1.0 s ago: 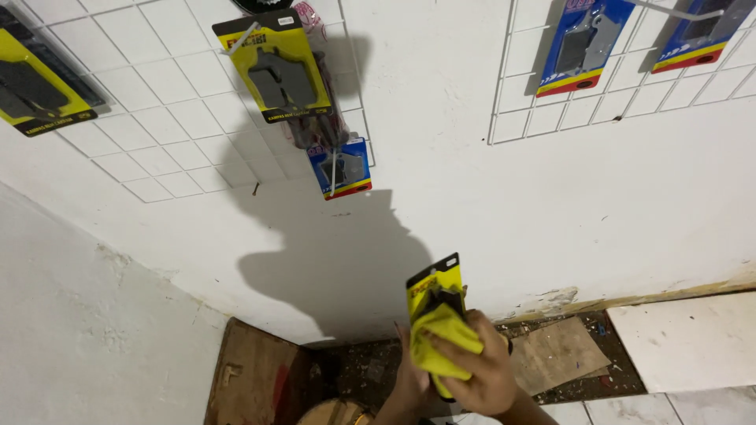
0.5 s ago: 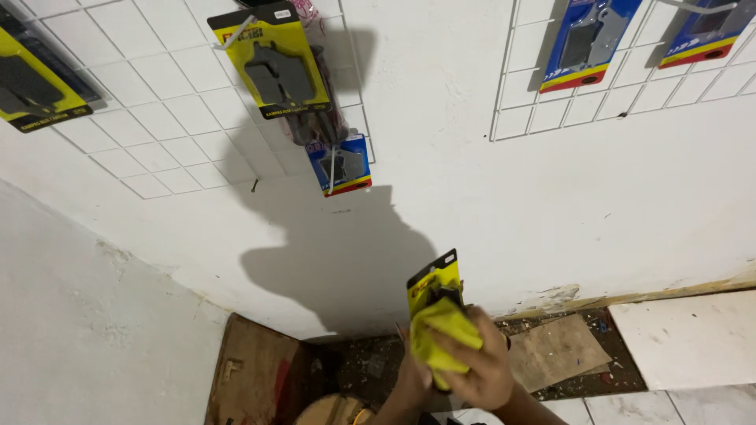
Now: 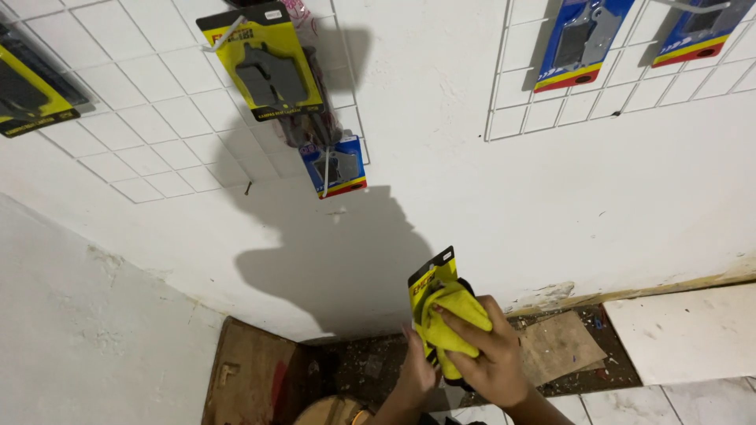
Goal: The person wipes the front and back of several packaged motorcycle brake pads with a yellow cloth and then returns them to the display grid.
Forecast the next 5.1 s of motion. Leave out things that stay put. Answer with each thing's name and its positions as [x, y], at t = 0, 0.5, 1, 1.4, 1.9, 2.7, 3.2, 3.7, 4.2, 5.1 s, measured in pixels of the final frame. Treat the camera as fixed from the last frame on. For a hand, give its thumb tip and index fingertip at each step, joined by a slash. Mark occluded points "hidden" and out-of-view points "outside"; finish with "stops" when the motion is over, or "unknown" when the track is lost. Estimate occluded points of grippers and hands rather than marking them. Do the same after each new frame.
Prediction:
yellow and black brake pad package: [435, 300] [426, 295] [423, 291] [421, 291] [426, 302] [432, 298] [418, 294] [421, 293] [425, 295] [418, 300]
yellow cloth: [458, 327] [448, 338] [448, 343] [445, 340] [499, 316] [453, 332] [436, 344] [431, 337] [435, 325] [444, 333]
left hand: [443, 349]/[418, 318] [399, 327]/[431, 319] [394, 316]/[434, 304] [387, 311]/[438, 288] [389, 313]/[433, 284] [418, 336]/[434, 317] [381, 313]/[439, 289] [400, 325]/[434, 304] [396, 332]/[430, 311] [415, 334]/[422, 290]
right hand: [447, 346]/[442, 310] [446, 362]/[433, 326] [448, 373]/[435, 334] [441, 368]/[432, 332] [496, 308]/[497, 265] [445, 346]/[444, 326] [437, 366]/[429, 344] [429, 356]/[419, 334] [419, 340]/[423, 318] [435, 346]/[444, 328]

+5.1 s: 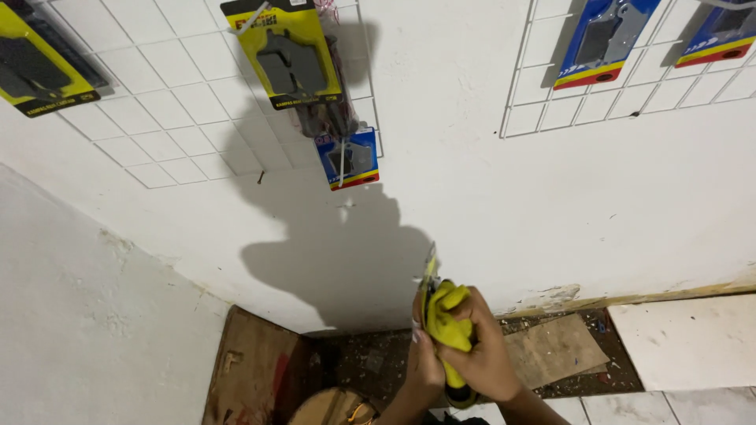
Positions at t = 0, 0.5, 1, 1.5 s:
yellow and black brake pad package: [426, 295] [438, 307] [428, 299] [431, 297]
yellow cloth: [451, 328] [464, 325] [466, 305] [461, 309]
left hand: [423, 328]/[430, 285] [428, 344]/[443, 324] [424, 338]/[441, 319] [425, 333]/[440, 310]
right hand: [441, 341]/[451, 323] [449, 319]/[457, 291] [465, 319]/[447, 304] [458, 320]/[439, 307]

